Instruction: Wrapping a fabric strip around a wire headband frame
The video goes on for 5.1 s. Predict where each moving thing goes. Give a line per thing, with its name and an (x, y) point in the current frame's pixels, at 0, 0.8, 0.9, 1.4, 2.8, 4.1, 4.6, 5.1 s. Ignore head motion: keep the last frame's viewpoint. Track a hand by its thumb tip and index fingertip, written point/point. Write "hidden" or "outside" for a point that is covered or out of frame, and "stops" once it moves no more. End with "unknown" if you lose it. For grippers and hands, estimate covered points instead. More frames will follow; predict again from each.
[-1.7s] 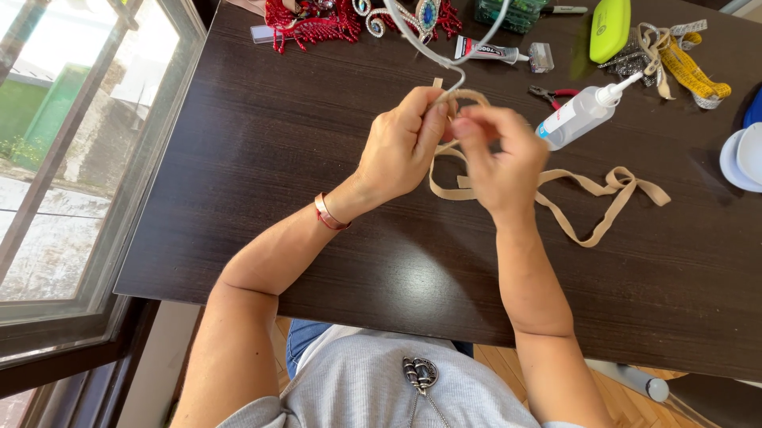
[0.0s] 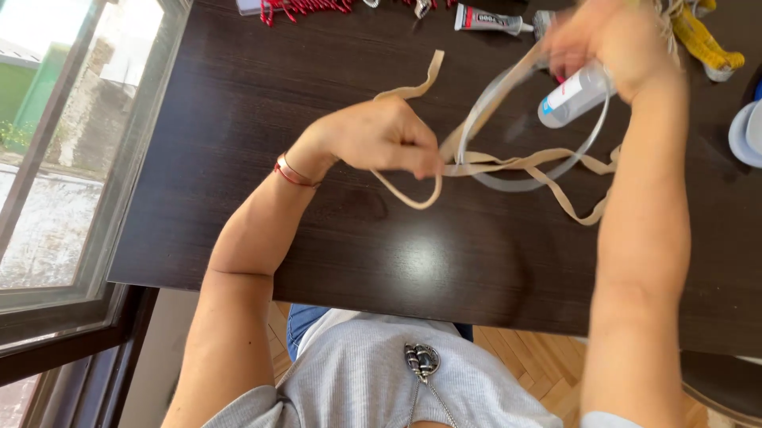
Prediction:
double-loop wire headband frame: (452, 166) (467, 123) (470, 123) (472, 108) (473, 139) (477, 133) (471, 130) (469, 129)
beige fabric wrapping strip: (500, 90) (441, 168) (443, 169) (449, 171) (441, 175) (466, 169) (456, 171) (446, 175)
left hand: (435, 162)/(424, 175) (457, 139)/(448, 149) (456, 136)/(450, 144) (458, 121)/(451, 119) (453, 138)/(477, 104) (460, 150)/(468, 117) (459, 143)/(461, 110) (459, 140)/(462, 113)
right hand: (550, 79)/(557, 74) (466, 115)/(458, 117) (472, 117)/(466, 118) (478, 114)/(479, 113) (459, 140)/(463, 144) (473, 125)/(477, 125) (470, 130)/(469, 134) (465, 134)/(465, 137)

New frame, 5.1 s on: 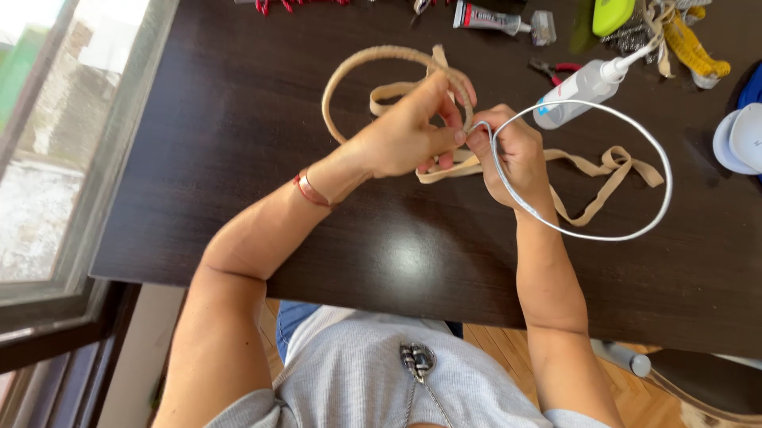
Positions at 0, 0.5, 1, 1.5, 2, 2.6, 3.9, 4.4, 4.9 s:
double-loop wire headband frame: (475, 126) (467, 124) (459, 126) (480, 118) (481, 123) (472, 97) (518, 110) (491, 146) (497, 148)
beige fabric wrapping strip: (450, 172) (444, 173) (441, 173) (464, 168) (453, 175) (439, 175) (440, 173) (456, 199) (465, 190)
left hand: (465, 137)/(468, 110) (455, 127)/(457, 129) (446, 127)/(452, 126) (465, 141)/(477, 113) (461, 137)/(472, 126) (457, 105)/(457, 100) (430, 128)/(456, 129) (474, 148)/(470, 155) (484, 154)/(479, 159)
right hand: (471, 131)/(470, 134) (462, 129)/(462, 135) (449, 130)/(459, 126) (480, 120)/(482, 123) (480, 127)/(478, 134) (470, 128)/(445, 114) (517, 116)/(505, 107) (490, 147)/(486, 145) (496, 138)/(491, 142)

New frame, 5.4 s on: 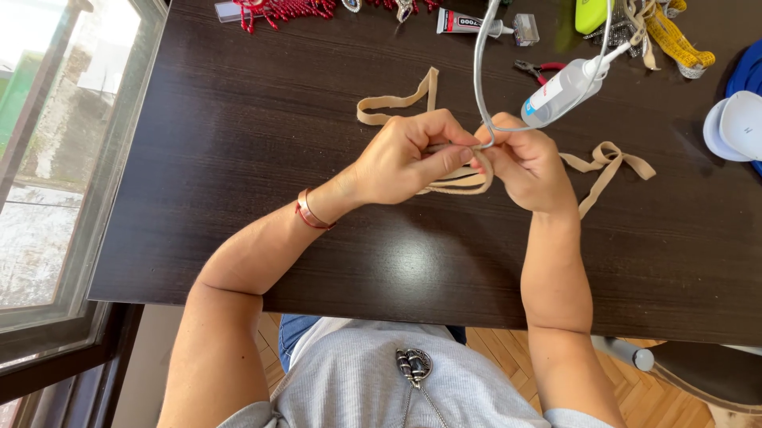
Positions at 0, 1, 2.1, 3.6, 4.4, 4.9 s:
double-loop wire headband frame: (482, 146) (488, 135) (481, 133) (448, 98) (475, 120) (503, 128)
beige fabric wrapping strip: (455, 183) (465, 193) (467, 187) (432, 167) (438, 189) (455, 179)
left hand: (471, 152)/(475, 151) (465, 151)/(477, 134) (456, 130)/(471, 136) (437, 103)/(436, 102) (456, 133)/(467, 115) (451, 113)/(466, 125)
right hand: (479, 147)/(475, 147) (483, 143)/(477, 158) (481, 135)/(484, 146) (446, 142)/(437, 148) (476, 127)/(466, 124) (501, 127)/(501, 127)

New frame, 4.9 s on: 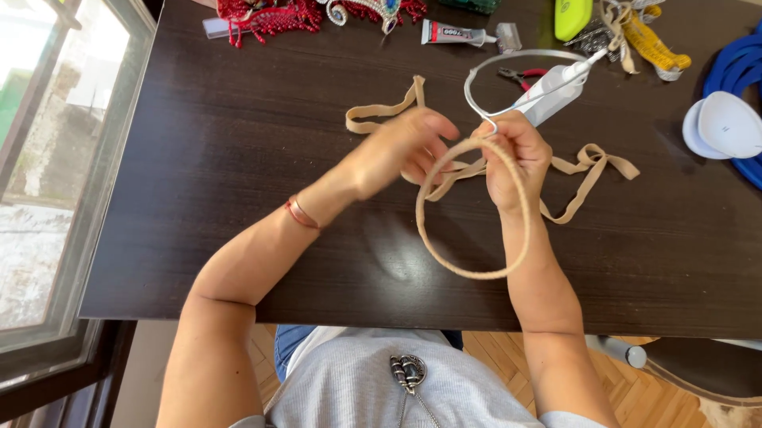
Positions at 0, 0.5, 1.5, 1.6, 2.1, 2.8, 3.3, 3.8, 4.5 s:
double-loop wire headband frame: (487, 136) (469, 146) (452, 144) (449, 150) (445, 175) (441, 140) (449, 155) (458, 146) (475, 163)
beige fabric wrapping strip: (443, 187) (440, 193) (460, 183) (461, 186) (472, 123) (412, 181) (444, 180) (444, 177) (480, 134)
left hand: (435, 123)/(451, 134) (462, 154)/(465, 143) (441, 147)/(446, 148) (439, 153)/(441, 155) (447, 186)/(425, 193) (437, 145)/(434, 163) (437, 182)/(442, 173) (440, 161)/(435, 150) (468, 168)/(469, 150)
right hand: (485, 135)/(485, 135) (468, 148)/(468, 155) (459, 144)/(461, 143) (451, 144)/(459, 144) (477, 87)/(483, 83) (435, 154)/(437, 101) (446, 159)/(455, 158) (457, 143)/(461, 146) (471, 153)/(476, 160)

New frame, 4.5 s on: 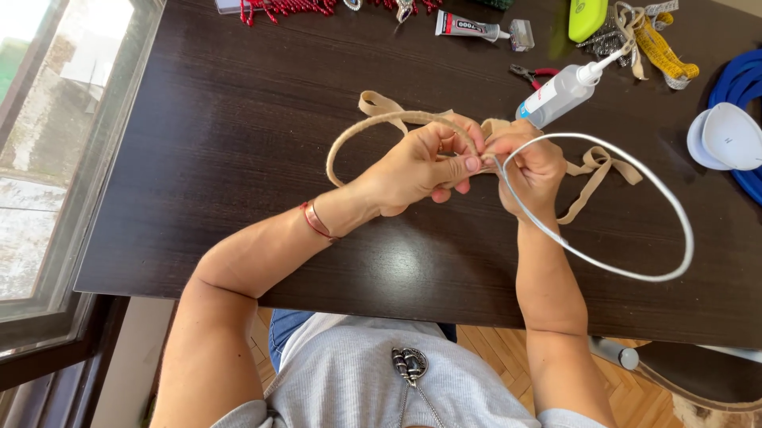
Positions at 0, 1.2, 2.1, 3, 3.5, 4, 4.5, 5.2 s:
double-loop wire headband frame: (487, 158) (451, 101) (448, 114) (455, 106) (449, 99) (446, 102) (452, 106) (461, 140)
beige fabric wrapping strip: (494, 128) (479, 198) (479, 107) (501, 128) (452, 114) (440, 146) (440, 144) (511, 117)
left hand: (480, 162)/(482, 145) (445, 105)/(440, 113) (443, 106)/(427, 134) (446, 106)/(458, 98) (438, 92)/(447, 89) (436, 97)/(446, 96) (447, 106)/(440, 106) (457, 138)/(440, 141)
right hand: (484, 148)/(488, 155) (463, 94)/(470, 97) (504, 97)/(515, 70) (455, 109)/(446, 107) (441, 117)/(437, 125) (452, 106)/(456, 108) (466, 93)/(471, 99) (517, 111)/(522, 103)

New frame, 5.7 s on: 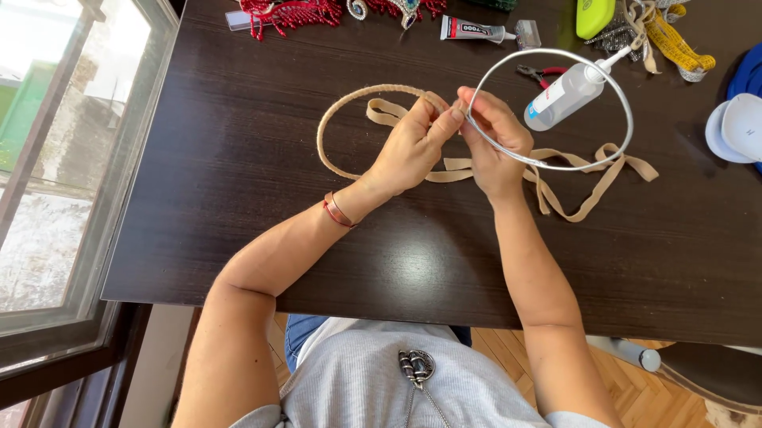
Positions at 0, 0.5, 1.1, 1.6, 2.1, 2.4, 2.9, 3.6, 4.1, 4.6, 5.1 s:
double-loop wire headband frame: (461, 108) (464, 111) (456, 100) (458, 108) (446, 109) (459, 132) (462, 113) (460, 116) (473, 118) (471, 130) (477, 122)
beige fabric wrapping strip: (533, 176) (532, 170) (467, 123) (534, 186) (467, 120) (513, 122) (473, 192) (456, 156) (467, 95) (507, 106) (526, 104)
left hand: (455, 109)/(451, 124) (451, 109)/(466, 105) (446, 98)/(458, 98) (449, 115)/(460, 105) (449, 114)/(430, 120) (461, 134)/(440, 131) (462, 113)/(454, 137) (445, 102)/(456, 118) (465, 110)/(472, 116) (467, 110)/(470, 129) (477, 128)/(483, 124)
right hand: (459, 115)/(467, 94) (464, 114)/(462, 115) (454, 135)/(469, 117) (470, 102)/(473, 107) (469, 121)/(479, 126) (525, 115)/(531, 113) (464, 123)/(481, 89) (465, 123)/(462, 126) (481, 128)/(473, 126) (469, 136)/(474, 131) (477, 137)/(482, 131)

